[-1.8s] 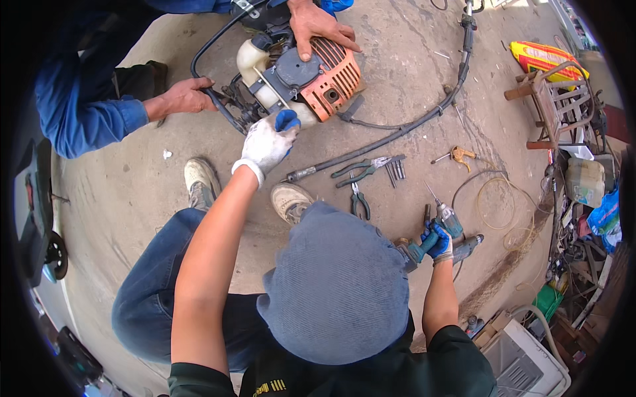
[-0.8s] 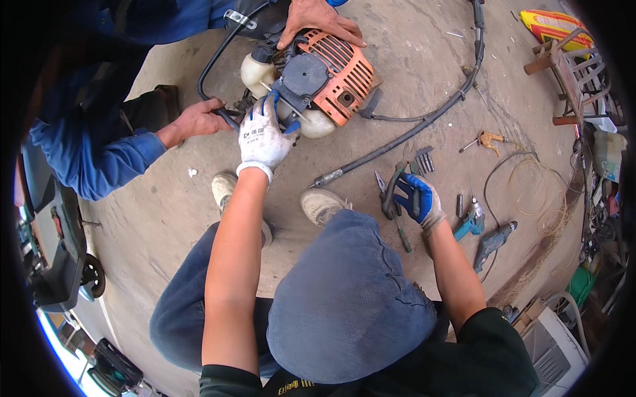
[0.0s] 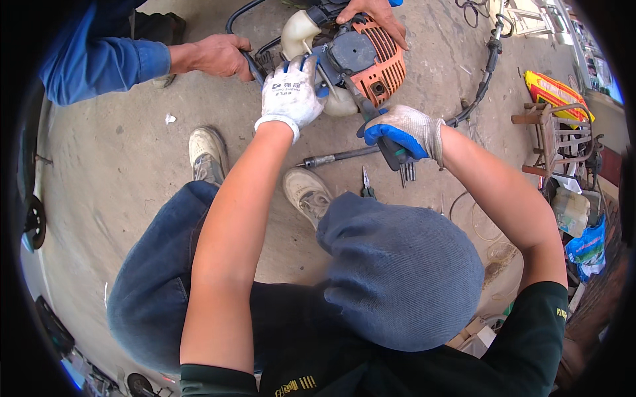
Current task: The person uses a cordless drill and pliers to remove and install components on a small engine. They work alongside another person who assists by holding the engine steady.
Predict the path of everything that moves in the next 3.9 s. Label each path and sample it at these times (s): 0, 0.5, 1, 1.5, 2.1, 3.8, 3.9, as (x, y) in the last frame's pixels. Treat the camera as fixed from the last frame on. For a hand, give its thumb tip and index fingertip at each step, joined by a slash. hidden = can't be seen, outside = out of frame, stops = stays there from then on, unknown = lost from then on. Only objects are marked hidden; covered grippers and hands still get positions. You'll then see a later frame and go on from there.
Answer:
green-handled combination pliers: (379, 127) (360, 126) (371, 124) (375, 125) (360, 134) (421, 215) (419, 217)
left hand: (323, 91)/(312, 56) (316, 91)/(311, 61) (320, 92)/(314, 59) (318, 79)/(319, 48) (319, 86)/(316, 51) (236, 127)/(224, 103) (231, 134)/(218, 116)
right hand: (374, 141)/(370, 138) (367, 146)/(355, 144) (370, 139)/(365, 135) (394, 151)/(368, 137) (369, 148)/(359, 144) (408, 226)/(412, 225) (405, 227)/(412, 226)

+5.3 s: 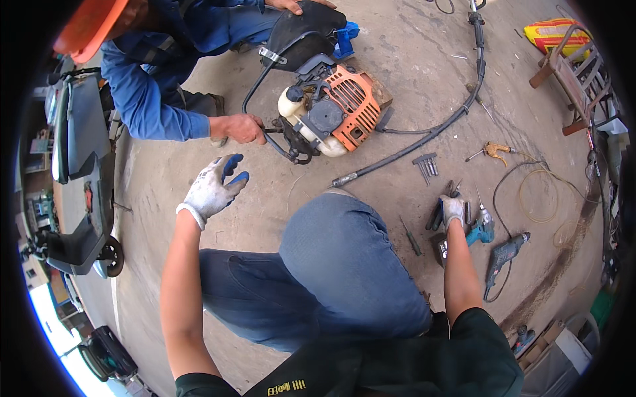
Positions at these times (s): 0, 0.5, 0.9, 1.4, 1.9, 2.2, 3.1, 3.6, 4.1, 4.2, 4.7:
green-handled combination pliers: (440, 206) hidden hidden hidden hidden (458, 193) stops
needle-nose pliers: (454, 195) hidden hidden hidden hidden (470, 194) stops
orange small engine on backpack frame: (337, 111) (337, 111) (337, 111) (337, 111) (337, 111) (263, 126) (266, 123) (265, 122) (262, 123) stops
black flexible drive shaft with metal tip: (435, 133) (435, 133) (435, 133) (435, 133) (435, 133) (435, 133) (418, 132) (418, 128) (426, 123) stops
left hand: (249, 177)/(241, 158) (243, 173)/(237, 157) (247, 165)/(241, 141) (236, 170)/(232, 147) (231, 162)/(218, 143) (262, 157)/(232, 123) (256, 99)/(229, 96) (244, 111)/(222, 99) (251, 108)/(227, 96) (249, 106)/(228, 98) (249, 104)/(227, 100)

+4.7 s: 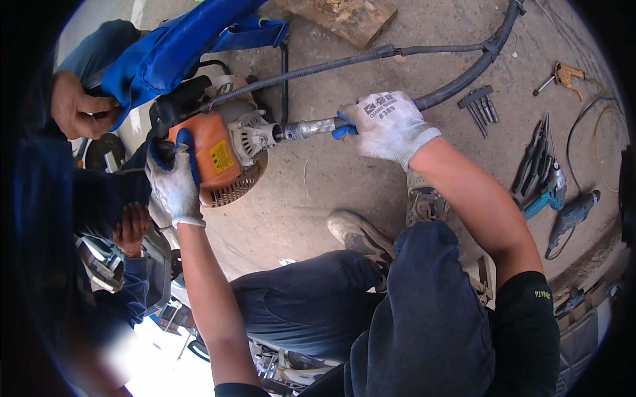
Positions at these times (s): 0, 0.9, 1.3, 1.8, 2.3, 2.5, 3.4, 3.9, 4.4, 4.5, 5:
orange small engine on backpack frame: (211, 151) (211, 152) (197, 153) (199, 161) (195, 159) (195, 155) (189, 156) (191, 157) (188, 159) (187, 155) (192, 160)
black flexible drive shaft with metal tip: (481, 66) (471, 55) (467, 54) (459, 47) (456, 49) (463, 50) (426, 42) (434, 41) (419, 34) (427, 36) (426, 38)
left hand: (182, 136)/(162, 143) (183, 133)/(167, 147) (269, 157)/(226, 133) (273, 146)/(269, 126) (263, 138)/(254, 118) (264, 139)/(256, 117) (261, 153)/(252, 116) (253, 142)/(253, 128) (249, 144)/(251, 134) (251, 140)/(252, 130) (250, 147)/(249, 128)
right hand: (357, 133)/(353, 121) (324, 121)/(343, 113) (334, 122)/(336, 115) (325, 122)/(335, 111) (324, 122)/(333, 114) (322, 126)/(332, 115) (305, 130)/(312, 118) (298, 132)/(302, 123) (288, 135)/(297, 122) (285, 135)/(298, 124) (288, 137)/(289, 128)

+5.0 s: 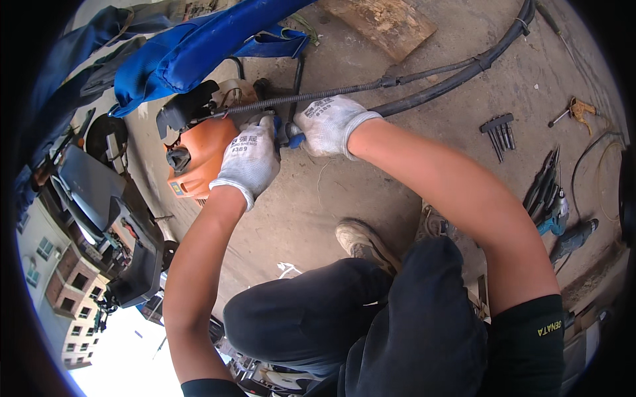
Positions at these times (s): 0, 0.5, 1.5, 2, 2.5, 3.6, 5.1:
left hand: (270, 145)/(271, 125) (274, 148)/(274, 124) (278, 141)/(278, 133) (284, 134)/(283, 129) (253, 161)/(248, 130) (232, 143)/(200, 118) (235, 143)/(207, 118)
right hand: (312, 140)/(313, 131) (312, 140)/(313, 134) (317, 131)/(318, 127) (313, 124)/(315, 121) (320, 137)/(326, 132) (318, 130)/(323, 127) (322, 126)/(320, 119)

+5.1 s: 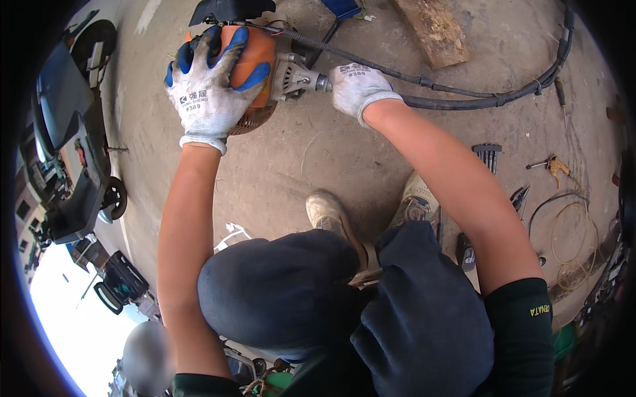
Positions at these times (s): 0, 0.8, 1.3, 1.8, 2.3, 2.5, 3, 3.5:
orange small engine on backpack frame: (237, 71) (238, 66) (226, 67) (227, 72) (228, 73) (227, 74) (224, 70) (221, 72)
left hand: (262, 71)/(249, 33) (254, 70)/(236, 30) (298, 108)/(304, 77) (299, 98)/(310, 69) (303, 96)/(310, 69) (300, 96)/(308, 69) (299, 89)/(303, 82) (295, 93)/(302, 80)
right hand: (345, 91)/(341, 86) (336, 91)/(338, 84) (339, 95)/(339, 86) (335, 99)/(343, 91) (334, 105)/(335, 89) (334, 106)/(331, 87) (339, 103)/(333, 86) (336, 100)/(332, 90)

